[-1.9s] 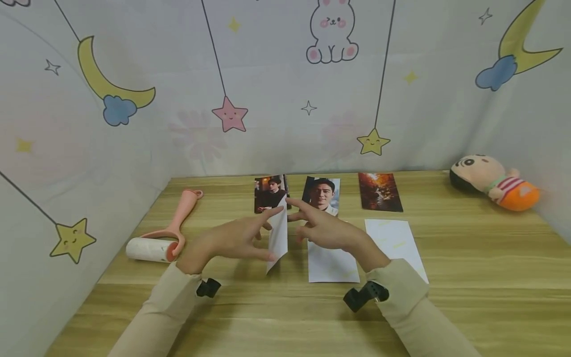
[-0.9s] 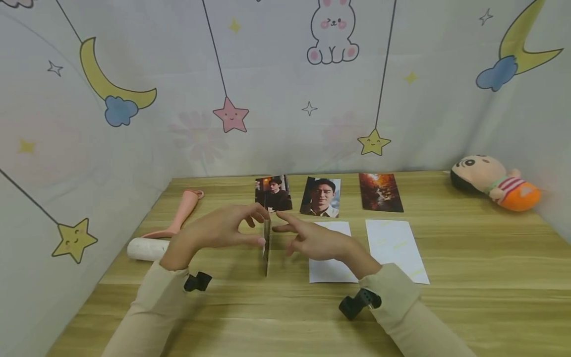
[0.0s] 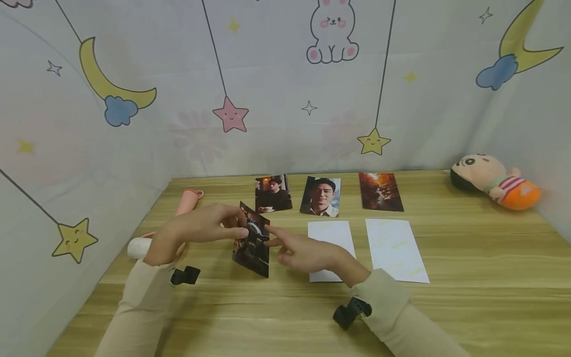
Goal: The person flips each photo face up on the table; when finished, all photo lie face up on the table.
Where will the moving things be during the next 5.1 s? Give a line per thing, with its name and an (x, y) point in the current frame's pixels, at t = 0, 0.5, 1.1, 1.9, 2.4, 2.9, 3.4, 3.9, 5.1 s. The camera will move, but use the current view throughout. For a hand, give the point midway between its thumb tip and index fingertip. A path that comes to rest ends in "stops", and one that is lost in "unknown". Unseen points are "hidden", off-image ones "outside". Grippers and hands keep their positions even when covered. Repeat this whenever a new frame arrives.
motorcycle photo: (252, 241) (256, 248) (262, 252) stops
left hand: (243, 231) (247, 236) (252, 236) (293, 248) (307, 246) (310, 249) (310, 251) (312, 252) (323, 256)
right hand: (266, 240) (265, 243) (278, 240) (328, 240) (341, 243) (346, 243) stops

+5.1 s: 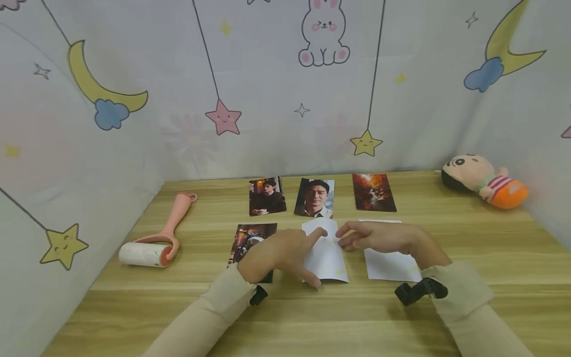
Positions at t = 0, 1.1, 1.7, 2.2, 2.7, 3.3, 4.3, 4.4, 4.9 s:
purple sunset photo: (325, 251) (327, 246) (331, 241) (340, 236) (345, 243) (339, 245) (318, 257) (317, 256) (328, 258)
left hand: (318, 258) (321, 244) (314, 246) (323, 231) (316, 237) (314, 250) (302, 272) (306, 269) (339, 252)
right hand: (339, 240) (337, 225) (335, 213) (332, 214) (329, 224) (328, 233) (340, 235) (343, 235) (366, 236)

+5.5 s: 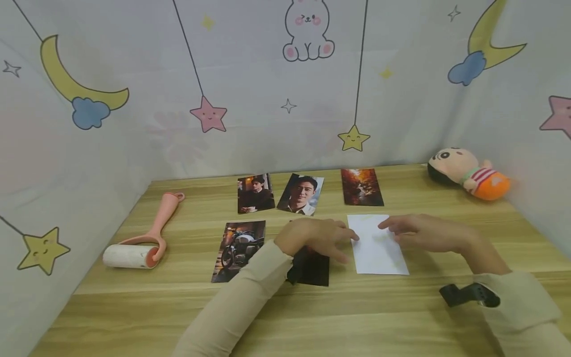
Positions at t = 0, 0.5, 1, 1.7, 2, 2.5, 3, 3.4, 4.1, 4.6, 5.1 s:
left hand: (347, 248) (353, 252) (357, 250) (365, 251) (366, 253) (366, 249) (362, 238) (371, 231) (354, 231) (346, 245) (348, 257)
right hand: (378, 234) (384, 232) (381, 230) (381, 227) (381, 226) (388, 224) (375, 212) (372, 206) (367, 216) (372, 240) (381, 236)

